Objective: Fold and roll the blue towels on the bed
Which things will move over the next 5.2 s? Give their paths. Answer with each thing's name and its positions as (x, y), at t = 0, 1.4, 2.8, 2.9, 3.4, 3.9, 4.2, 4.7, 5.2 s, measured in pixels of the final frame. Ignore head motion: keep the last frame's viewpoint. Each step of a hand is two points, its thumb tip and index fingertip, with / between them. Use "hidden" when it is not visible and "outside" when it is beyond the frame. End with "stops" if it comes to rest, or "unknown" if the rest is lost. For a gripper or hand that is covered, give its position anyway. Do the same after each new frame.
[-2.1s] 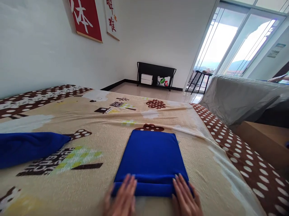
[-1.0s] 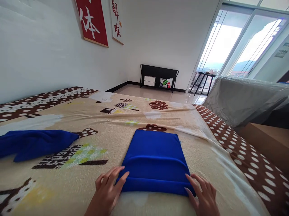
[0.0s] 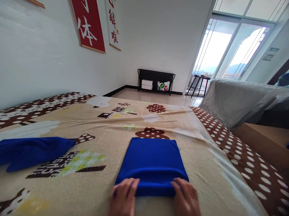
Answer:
left hand: (132, 191)/(141, 180) (123, 180)/(127, 168) (126, 187)/(134, 173) (141, 188)/(151, 175) (120, 189)/(129, 179) (118, 182)/(128, 173) (144, 184)/(151, 172) (148, 183)/(154, 172) (143, 179)/(147, 168)
right hand: (180, 192)/(171, 183) (182, 185)/(182, 170) (172, 187)/(168, 175) (158, 187)/(153, 176) (186, 190)/(181, 180) (185, 182)/(179, 175) (158, 185)/(155, 173) (159, 180)/(157, 170) (161, 177)/(159, 167)

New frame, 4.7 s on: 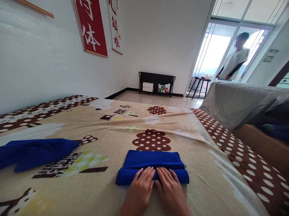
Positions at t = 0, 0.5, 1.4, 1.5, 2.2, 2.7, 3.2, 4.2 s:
left hand: (149, 184)/(155, 173) (144, 180)/(148, 169) (150, 170)/(152, 160) (144, 164)/(143, 154) (121, 177)/(131, 169) (149, 176)/(152, 164) (145, 184)/(151, 168) (137, 168)/(139, 154)
right hand: (160, 181)/(158, 171) (161, 178)/(160, 168) (159, 170)/(156, 162) (167, 163)/(167, 154) (182, 177)/(176, 173) (158, 175)/(156, 165) (165, 182)/(160, 166) (171, 169)/(167, 155)

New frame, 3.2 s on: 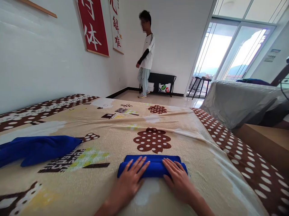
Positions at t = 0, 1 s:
blue towel: (153, 167) (152, 158)
left hand: (146, 180)/(152, 165) (138, 165)/(140, 151)
right hand: (165, 178)/(161, 163) (171, 166)/(168, 153)

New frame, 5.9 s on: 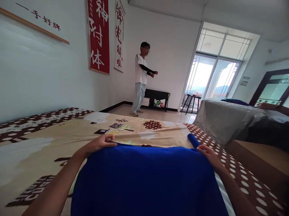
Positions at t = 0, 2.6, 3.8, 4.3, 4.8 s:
blue towel: (148, 183) (146, 191) (146, 182) (146, 194) (148, 195)
right hand: (200, 149)/(198, 150) (207, 172)/(207, 174) (178, 164)/(177, 157) (200, 175)/(198, 166) (196, 200)/(192, 184)

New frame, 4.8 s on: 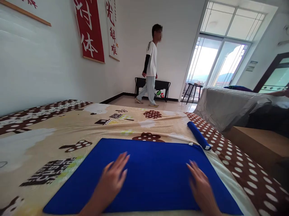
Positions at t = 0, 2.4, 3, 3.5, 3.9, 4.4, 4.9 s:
blue towel: (147, 175) (147, 163) (163, 132) (152, 111) (148, 159) (147, 169) (146, 176)
left hand: (125, 167)/(128, 155) (149, 116)/(147, 115) (112, 70)/(111, 71) (118, 82)/(116, 85) (107, 188)/(107, 186) (104, 204)/(104, 199) unknown

